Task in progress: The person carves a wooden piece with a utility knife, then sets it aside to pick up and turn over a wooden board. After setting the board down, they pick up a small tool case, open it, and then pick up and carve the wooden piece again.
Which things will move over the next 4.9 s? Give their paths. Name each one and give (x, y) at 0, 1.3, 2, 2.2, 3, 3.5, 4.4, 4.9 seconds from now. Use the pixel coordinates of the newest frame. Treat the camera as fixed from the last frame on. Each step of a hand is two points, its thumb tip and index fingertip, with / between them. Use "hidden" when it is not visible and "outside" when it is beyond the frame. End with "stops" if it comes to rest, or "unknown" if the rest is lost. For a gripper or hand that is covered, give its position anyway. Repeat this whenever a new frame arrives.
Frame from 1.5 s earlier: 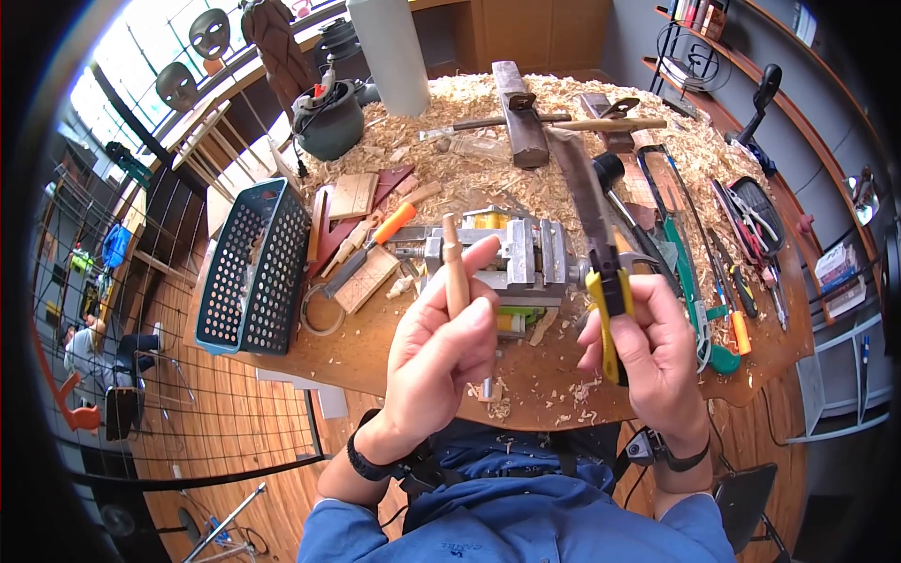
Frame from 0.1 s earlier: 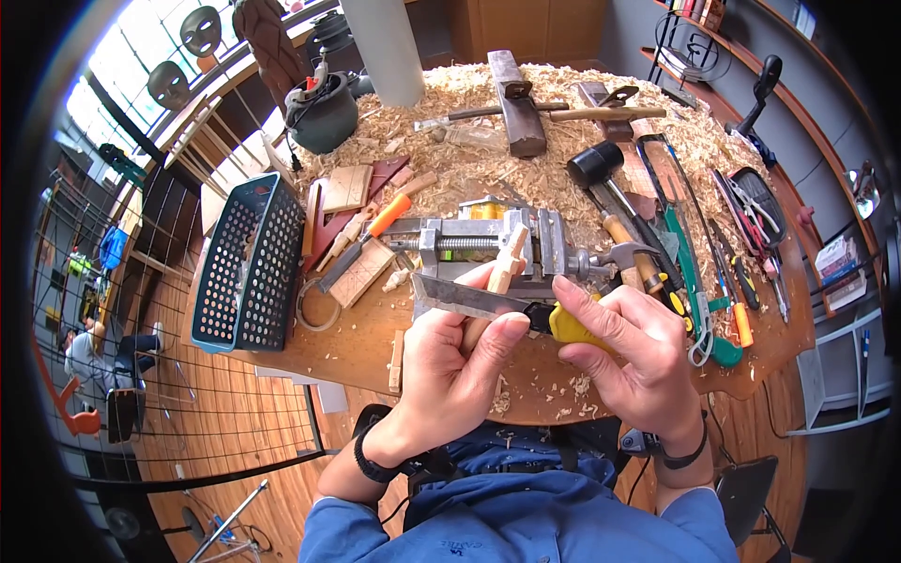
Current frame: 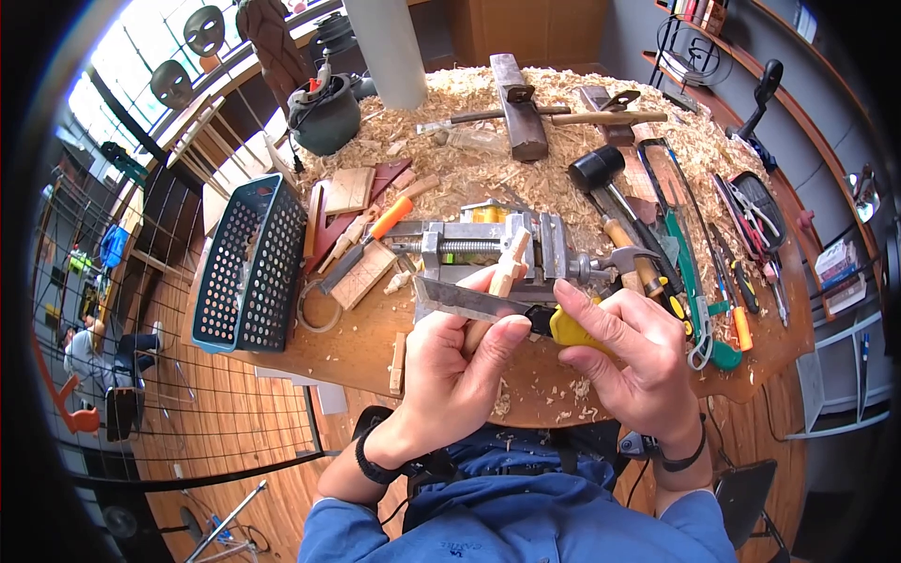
yellow and black utility knife: (542, 321) (536, 320) (539, 325) (539, 324) (541, 316) (520, 333) (493, 368) (484, 373)
carved wooden stick: (498, 287) (493, 281) (498, 285) (497, 288) (496, 285) (481, 289) (448, 328) (444, 330)
left hand: (521, 325)/(513, 274) (517, 320)/(512, 270) (517, 323)/(513, 266) (519, 324)/(516, 267) (521, 314)/(518, 267) (500, 333)/(495, 275) (465, 368)/(475, 323) (466, 370)/(465, 306)
right hand: (563, 359)/(557, 290) (561, 362)/(558, 292) (561, 366)/(559, 294) (561, 366)/(560, 296) (561, 359)/(560, 284) (546, 373)/(539, 300) (526, 407)/(511, 341) (511, 411)/(496, 343)

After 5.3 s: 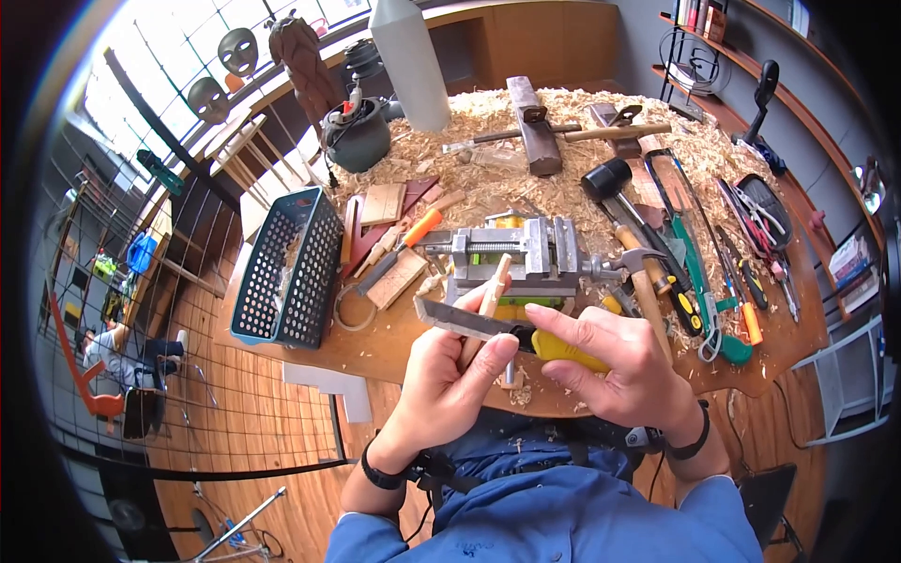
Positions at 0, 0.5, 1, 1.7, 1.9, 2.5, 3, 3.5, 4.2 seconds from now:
yellow and black utility knife: (525, 336) (472, 341) (520, 352) (528, 360) (528, 361) (526, 363) (525, 359) (523, 350) (523, 349)
carved wooden stick: (487, 305) (436, 314) (481, 325) (490, 331) (492, 331) (489, 336) (488, 327) stops
left hand: (510, 342)/(502, 284) (460, 350)/(454, 302) (509, 368)/(497, 304) (513, 366)/(518, 323) (513, 364)/(523, 336) (509, 370)/(514, 319) (511, 364)/(499, 312) (511, 359)/(505, 329) (510, 354)/(497, 304)
right hand: (548, 371)/(535, 308) (503, 372)/(477, 313) (551, 385)/(534, 325) (555, 391)/(543, 331) (552, 392)/(542, 332) (557, 394)/(541, 339) (547, 392)/(536, 332) (542, 385)/(533, 323) (543, 384)/(532, 321)

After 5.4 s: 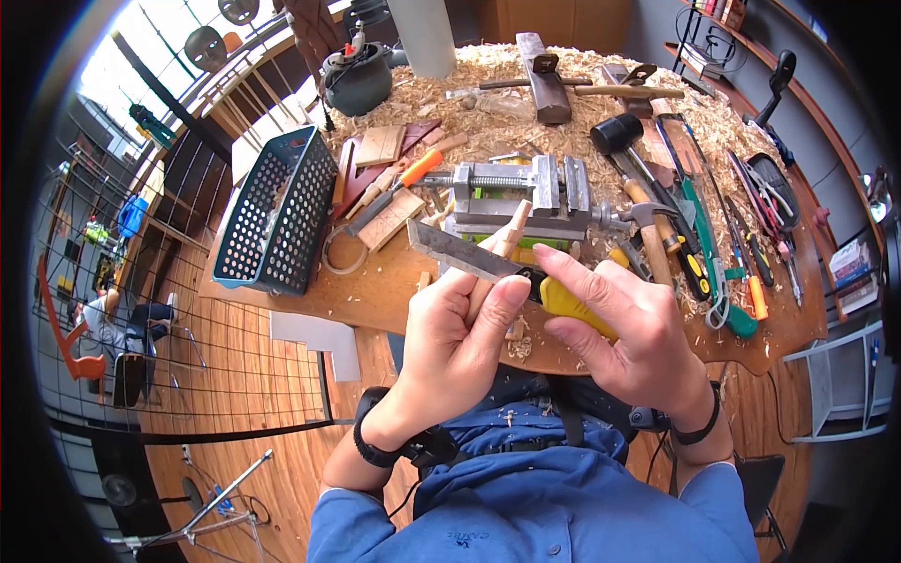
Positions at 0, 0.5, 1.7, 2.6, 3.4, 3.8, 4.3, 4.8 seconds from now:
left hand: (519, 284)/(521, 253) (522, 288)/(513, 244) (516, 292)/(511, 240) (516, 290)/(514, 231) (513, 287)/(500, 227) (517, 294)/(492, 230) (520, 297)/(510, 244) (522, 292)/(503, 232)

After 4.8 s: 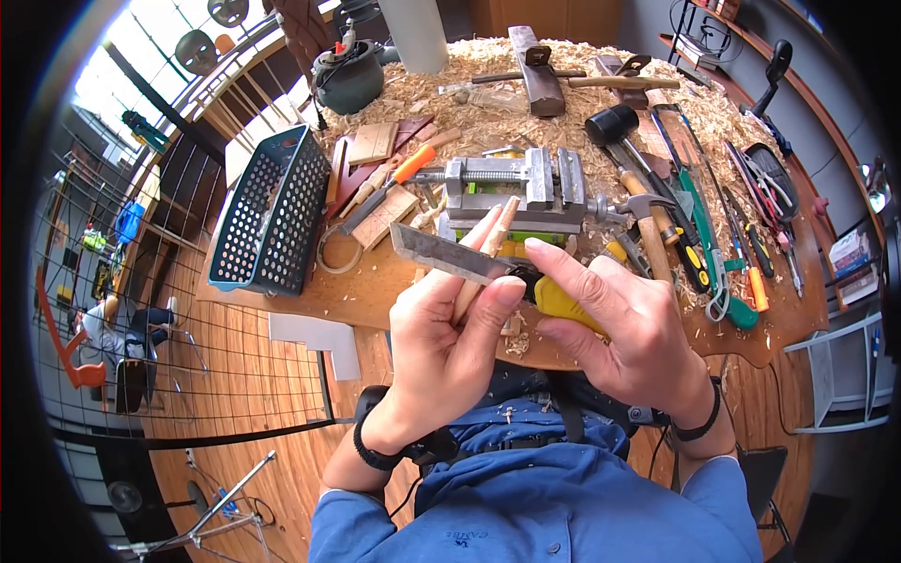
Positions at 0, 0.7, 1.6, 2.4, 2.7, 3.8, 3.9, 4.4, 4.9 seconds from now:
yellow and black utility knife: (527, 281) (528, 285) (546, 282) (588, 270) (591, 265) (620, 212) (619, 211) (631, 210) (650, 213)
carved wooden stick: (487, 249) (493, 249) (510, 243) (556, 239) (559, 230) (481, 209) (479, 211) (486, 217) (514, 219)
left hand: (515, 289)/(494, 227) (518, 291)/(511, 241) (533, 284)/(519, 219) (571, 283)/(565, 218) (561, 277)/(577, 222) (478, 216)/(502, 190) (474, 217)/(500, 190) (478, 224)/(499, 191) (508, 230)/(510, 191)
right hand: (547, 330)/(543, 243) (551, 332)/(545, 246) (555, 331)/(556, 235) (599, 313)/(606, 228) (602, 305)/(615, 222) (646, 248)/(649, 189) (644, 254)/(646, 197) (648, 234)/(632, 215) (651, 241)/(655, 218)

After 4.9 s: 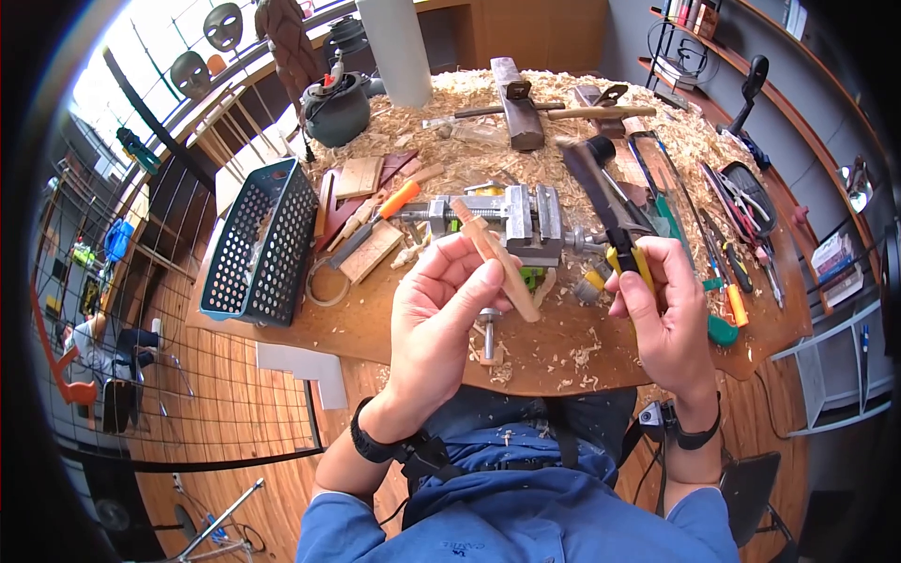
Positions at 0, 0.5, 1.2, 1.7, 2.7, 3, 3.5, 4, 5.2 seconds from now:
yellow and black utility knife: (622, 246) (657, 257) (629, 254) (661, 258) (660, 282) (663, 283) (606, 327) (599, 278) (557, 318)
carved wooden stick: (494, 259) (573, 249) (586, 247) (580, 233) (556, 274) (544, 293) (535, 283) (523, 260) (524, 275)
left hand: (488, 270)/(490, 231) (514, 273)/(498, 240) (529, 302)/(502, 310) (522, 307)/(489, 328) (512, 296)/(517, 237) (519, 310)/(524, 281) (547, 323)/(556, 283) (528, 305)/(535, 243) (537, 328)/(525, 239)
right hand: (624, 273)/(628, 250) (607, 286)/(611, 289) (610, 269)/(622, 273) (616, 263)/(619, 263) (595, 291)/(601, 282) (593, 303)/(601, 290) (549, 348)/(573, 332) (580, 306)/(580, 280) (555, 353)/(562, 271)

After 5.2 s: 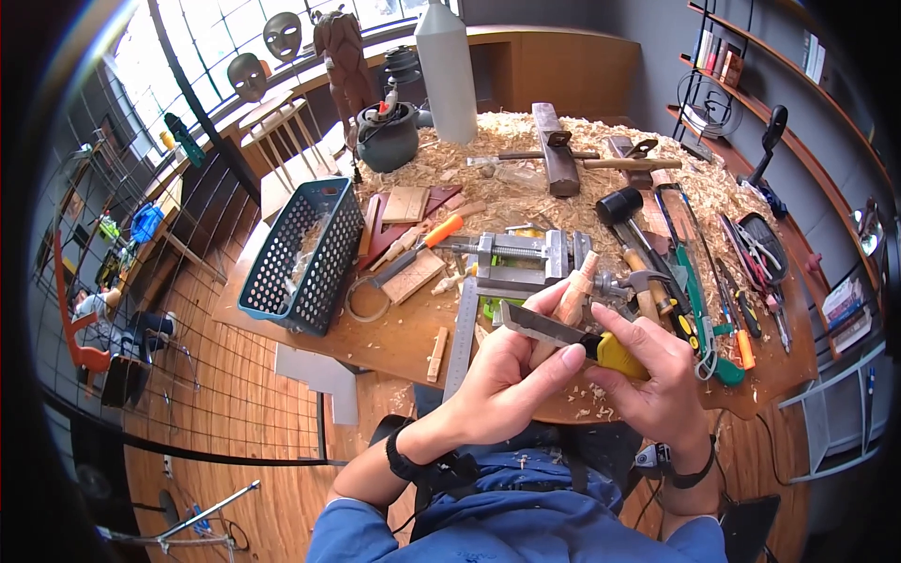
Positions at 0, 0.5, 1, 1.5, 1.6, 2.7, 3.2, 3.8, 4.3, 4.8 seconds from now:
yellow and black utility knife: (591, 345) (558, 333) (559, 334) (567, 336) (566, 335) (576, 337) (572, 338) (574, 335) (564, 333) (576, 338)
carved wooden stick: (569, 307) (534, 295) (539, 295) (547, 295) (547, 294) (560, 296) (557, 294) (559, 300) (551, 298) (562, 296)
left hand: (578, 350)/(571, 277) (540, 320)/(542, 277) (544, 319)/(545, 274) (556, 326)/(558, 277) (556, 324)/(556, 277) (569, 327)/(568, 275) (562, 327)/(565, 282) (565, 327)/(564, 284) (554, 329)/(557, 297) (569, 327)/(571, 282)
right hand: (587, 375)/(599, 305) (580, 360)/(580, 307) (580, 364)/(584, 305) (584, 368)/(585, 309) (583, 367)/(585, 310) (588, 371)/(594, 312) (583, 372)/(590, 311) (583, 370)/(590, 310) (576, 370)/(583, 311) (583, 380)/(591, 322)

